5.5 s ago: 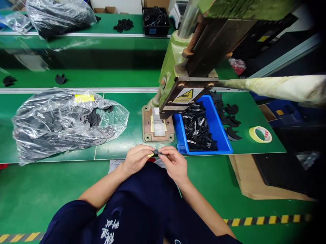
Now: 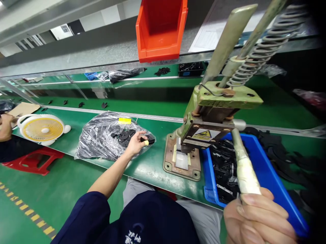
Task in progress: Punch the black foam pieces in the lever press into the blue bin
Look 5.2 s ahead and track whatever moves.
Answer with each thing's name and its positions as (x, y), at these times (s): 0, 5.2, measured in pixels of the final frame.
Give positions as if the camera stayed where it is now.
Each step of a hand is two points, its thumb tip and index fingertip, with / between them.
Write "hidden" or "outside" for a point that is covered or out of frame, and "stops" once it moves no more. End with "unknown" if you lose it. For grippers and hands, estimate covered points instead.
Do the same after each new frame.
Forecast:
curved black foam piece: (145, 138) (158, 161)
left hand: (149, 142)/(146, 134) (163, 160)/(157, 158)

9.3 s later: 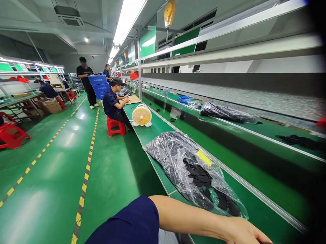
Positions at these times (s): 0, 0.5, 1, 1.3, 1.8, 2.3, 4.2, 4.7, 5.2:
curved black foam piece: hidden hidden outside outside outside outside hidden (196, 130) (196, 130)

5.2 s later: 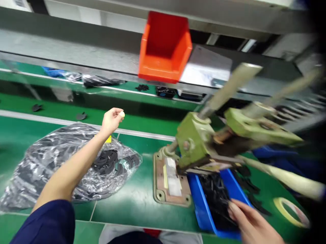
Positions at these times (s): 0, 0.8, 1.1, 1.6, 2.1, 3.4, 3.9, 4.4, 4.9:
tape-wrapped press lever: (288, 178) (288, 178) (288, 178) (288, 178) (288, 178) (288, 178) (268, 192) (250, 203) (255, 207)
small black plastic clip: (228, 203) (193, 243) (188, 240) (184, 231) (189, 243) (181, 177) stops
left hand: (124, 115)/(124, 114) (177, 240)/(185, 243) (172, 236)/(180, 238) (172, 237)/(180, 237) outside (166, 176)/(173, 176) (166, 178)/(173, 177) (136, 161)/(139, 161) (130, 158)/(135, 158)
right hand: (226, 203)/(225, 204) (186, 240)/(181, 230) (182, 241)/(179, 231) (184, 233)/(180, 227) (187, 240)/(180, 238) outside unknown

